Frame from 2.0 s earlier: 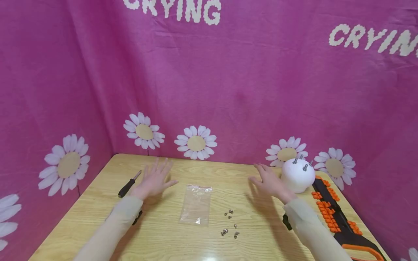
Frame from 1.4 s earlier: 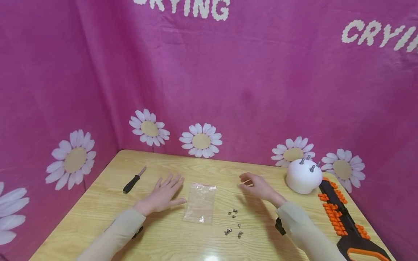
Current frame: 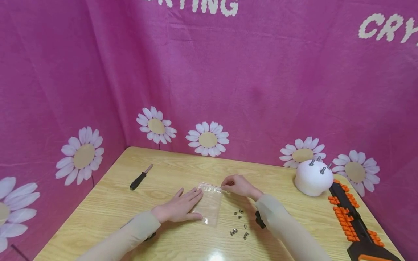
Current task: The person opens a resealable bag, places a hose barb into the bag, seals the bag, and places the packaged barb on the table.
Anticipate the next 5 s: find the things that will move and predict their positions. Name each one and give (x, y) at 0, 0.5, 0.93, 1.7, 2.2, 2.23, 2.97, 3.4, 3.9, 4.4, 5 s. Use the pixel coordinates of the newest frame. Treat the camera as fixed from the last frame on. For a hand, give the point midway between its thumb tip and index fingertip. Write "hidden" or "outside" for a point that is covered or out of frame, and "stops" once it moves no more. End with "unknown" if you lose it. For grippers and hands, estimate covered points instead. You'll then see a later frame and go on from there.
left hand: (206, 201) (207, 198) (207, 199) (208, 200) (209, 198) (209, 197) (215, 198) stops
right hand: (224, 185) (226, 192) (219, 191) (219, 196) stops

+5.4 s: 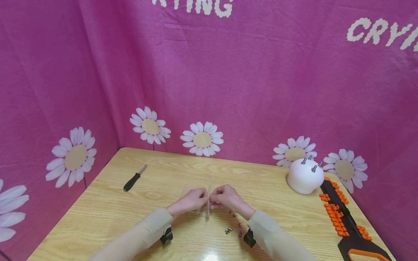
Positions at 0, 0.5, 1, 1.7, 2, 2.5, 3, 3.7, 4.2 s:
clear resealable plastic bag: (204, 207) (206, 200) (205, 197) (207, 198) (206, 199) (207, 199) (208, 199) (205, 203) (204, 204)
left hand: (209, 196) (204, 191) (200, 189) (209, 187) (210, 191) (212, 195) (212, 195) (209, 201) (208, 201)
right hand: (212, 196) (218, 192) (222, 190) (220, 191) (219, 191) (218, 193) (219, 194) (229, 193) (239, 206)

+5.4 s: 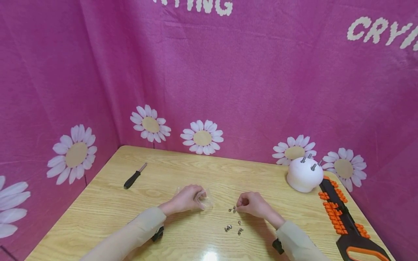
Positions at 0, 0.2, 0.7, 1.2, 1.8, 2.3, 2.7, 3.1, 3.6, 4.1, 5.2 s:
small metal hose barb: (237, 208) (238, 208) (237, 208) (240, 204) (230, 193) (211, 195) hidden hidden hidden hidden hidden
small metal hose barb: (234, 208) (234, 208) (234, 208) (234, 208) (234, 208) (234, 208) (234, 208) (234, 208) (234, 208) (234, 206) (212, 197)
right hand: (239, 205) (240, 205) (240, 204) (242, 200) (232, 191) (215, 193) (215, 192) (232, 195) (236, 204) (236, 202) (215, 195)

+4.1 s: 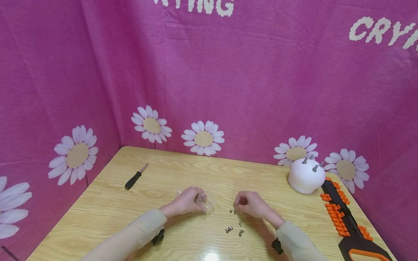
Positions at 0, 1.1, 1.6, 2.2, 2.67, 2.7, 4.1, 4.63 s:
small metal hose barb: (235, 207) (212, 198) hidden hidden hidden hidden hidden hidden
small metal hose barb: (235, 212) (235, 212) (235, 212) (235, 211) (234, 212) (235, 212) (209, 198) hidden
right hand: (237, 203) (216, 196) (219, 195) (236, 207) (236, 209) (236, 209) (214, 197) (231, 202)

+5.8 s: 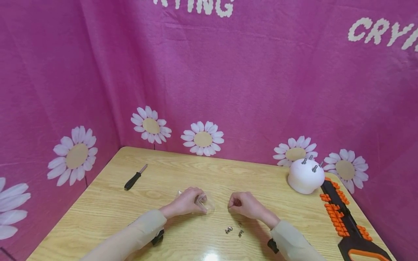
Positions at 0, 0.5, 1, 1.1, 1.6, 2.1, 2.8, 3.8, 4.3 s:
small metal hose barb: (229, 209) (223, 201) (208, 200) hidden hidden hidden hidden hidden hidden
small metal hose barb: (240, 223) (240, 223) (240, 223) (240, 223) (240, 223) (240, 223) (239, 224) (217, 201) hidden
right hand: (232, 204) (226, 198) (212, 196) (212, 196) (228, 203) (240, 215) (241, 220) (221, 198) (218, 199)

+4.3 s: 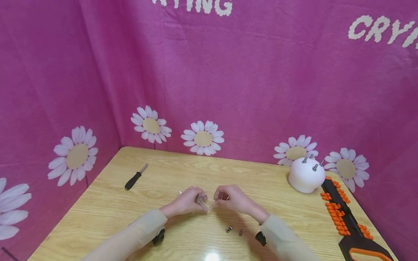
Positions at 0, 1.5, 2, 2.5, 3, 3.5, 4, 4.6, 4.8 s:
small metal hose barb: (241, 231) (240, 228) (230, 213) (211, 201) hidden hidden hidden hidden hidden
small metal hose barb: (231, 228) (231, 228) (231, 228) (231, 228) (231, 228) (231, 228) (230, 227) (223, 207) (218, 202)
right hand: (219, 198) (241, 223) (233, 208) (216, 197) (223, 202) (233, 221) (233, 222) (226, 204) (221, 198)

